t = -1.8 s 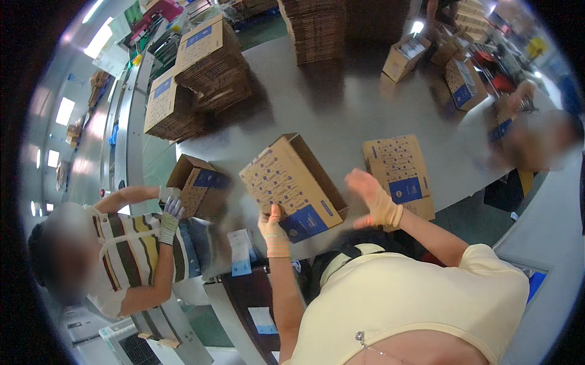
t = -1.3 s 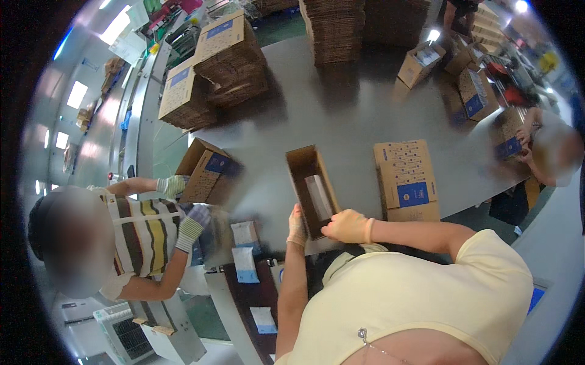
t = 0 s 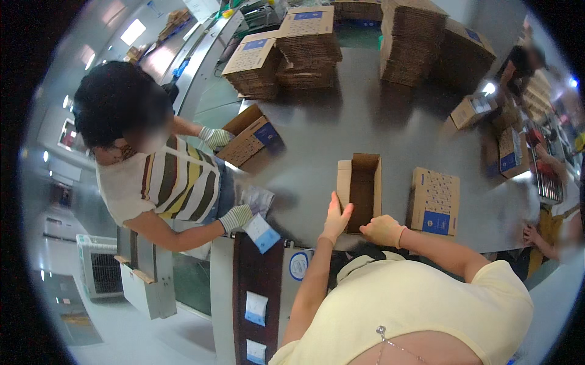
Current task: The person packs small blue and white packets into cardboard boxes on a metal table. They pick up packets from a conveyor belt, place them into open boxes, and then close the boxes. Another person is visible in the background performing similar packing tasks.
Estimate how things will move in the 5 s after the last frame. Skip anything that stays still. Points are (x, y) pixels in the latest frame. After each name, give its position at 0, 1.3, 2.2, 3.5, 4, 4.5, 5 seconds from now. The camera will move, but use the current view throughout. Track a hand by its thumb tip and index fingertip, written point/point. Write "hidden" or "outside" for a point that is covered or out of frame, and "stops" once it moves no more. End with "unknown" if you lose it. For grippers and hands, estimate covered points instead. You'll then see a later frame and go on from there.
open cardboard box with blue label: (360, 193) (374, 199) (377, 197) (385, 196) (395, 198) (403, 198) (405, 186)
stack of blue and white packets: hidden hidden hidden (251, 202) (245, 227) (259, 238) (266, 262)
left hand: (347, 206)/(333, 192) (318, 268)/(313, 253) (318, 267)/(312, 250) (244, 203)/(243, 201) (240, 229)/(240, 226) (252, 246)/(254, 241) (262, 273)/(265, 264)
right hand: (370, 236)/(372, 233) (379, 239)/(380, 237) (382, 241)/(381, 236) (384, 239)/(385, 233) (404, 239)/(400, 229) (413, 240)/(414, 231) (423, 227)/(423, 222)

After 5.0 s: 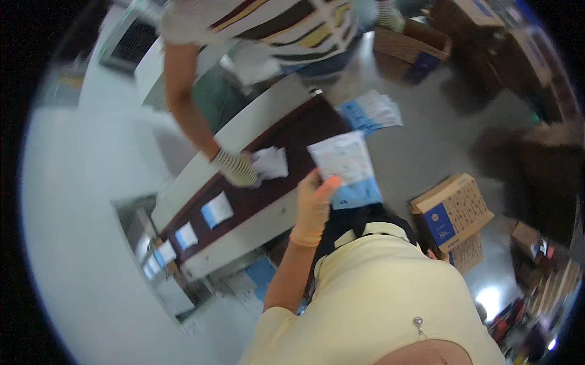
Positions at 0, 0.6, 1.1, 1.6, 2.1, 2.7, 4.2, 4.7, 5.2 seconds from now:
open cardboard box with blue label: (450, 213) (443, 200) stops
stack of blue and white packets: (346, 170) (345, 228) (292, 256) (274, 269) (258, 271) (256, 278) (256, 286) (265, 289) (283, 310)
blue and white packet: hidden (210, 218) (223, 209) (235, 200) (220, 232) hidden hidden hidden hidden
left hand: (336, 178)/(338, 167) (346, 232)/(348, 216) (287, 257)/(298, 241) (269, 272)/(274, 261) (252, 271)/(255, 260) (253, 284)/(256, 271) (254, 293)/(259, 276) (263, 296)/(267, 278) (282, 314)/(283, 297)
right hand: (430, 253)/(433, 249) (475, 216)/(475, 206) (292, 187)/(280, 174) (270, 186)/(258, 165) (250, 218)/(238, 190) (231, 266)/(235, 260) (238, 278)/(244, 268) (278, 296)/(262, 272) (282, 316)/(274, 299)

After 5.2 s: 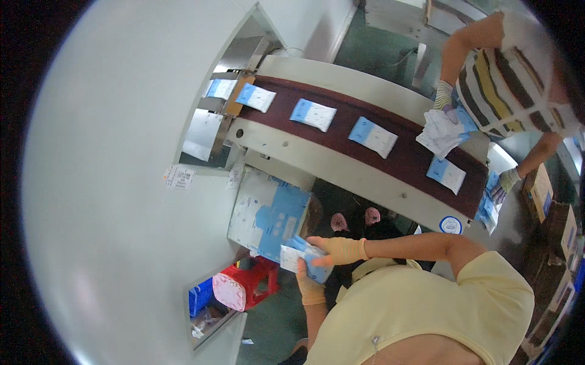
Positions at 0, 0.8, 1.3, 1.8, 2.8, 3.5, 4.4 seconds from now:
stack of blue and white packets: (306, 258) (277, 200) (325, 188) (331, 186) (354, 195) (340, 147) (359, 156)
loose bunch of blue and white packets: hidden (409, 119) (381, 140) hidden hidden hidden hidden
left hand: (298, 260)/(309, 245) (266, 204)/(283, 188) (314, 196)/(329, 181) (320, 190)/(332, 178) (337, 195)/(349, 192) (318, 152)/(338, 141) (337, 162)/(357, 151)
right hand: (314, 265)/(309, 241) (441, 115)/(449, 130) (399, 128)/(394, 126) (340, 178)/(341, 170) (367, 193)/(385, 176) (336, 132)/(349, 118) (358, 139)/(361, 133)

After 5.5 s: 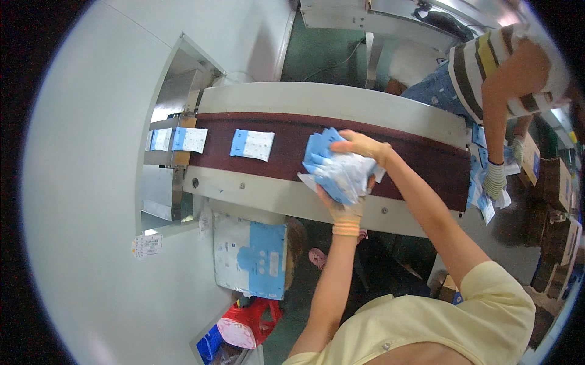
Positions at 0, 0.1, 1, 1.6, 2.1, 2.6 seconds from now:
stack of blue and white packets: (338, 167) (358, 175) (315, 157) (345, 193) (270, 337) hidden
left hand: (314, 189)/(333, 160) (334, 192)/(355, 170) (293, 179)/(315, 154) (326, 214)/(351, 191) (259, 351)/(261, 334) (201, 319)/(204, 319)
right hand: (331, 149)/(334, 141) (356, 157)/(352, 148) (314, 137)/(307, 144) (355, 172)/(338, 178) (259, 332)/(265, 332) (227, 323)/(228, 320)

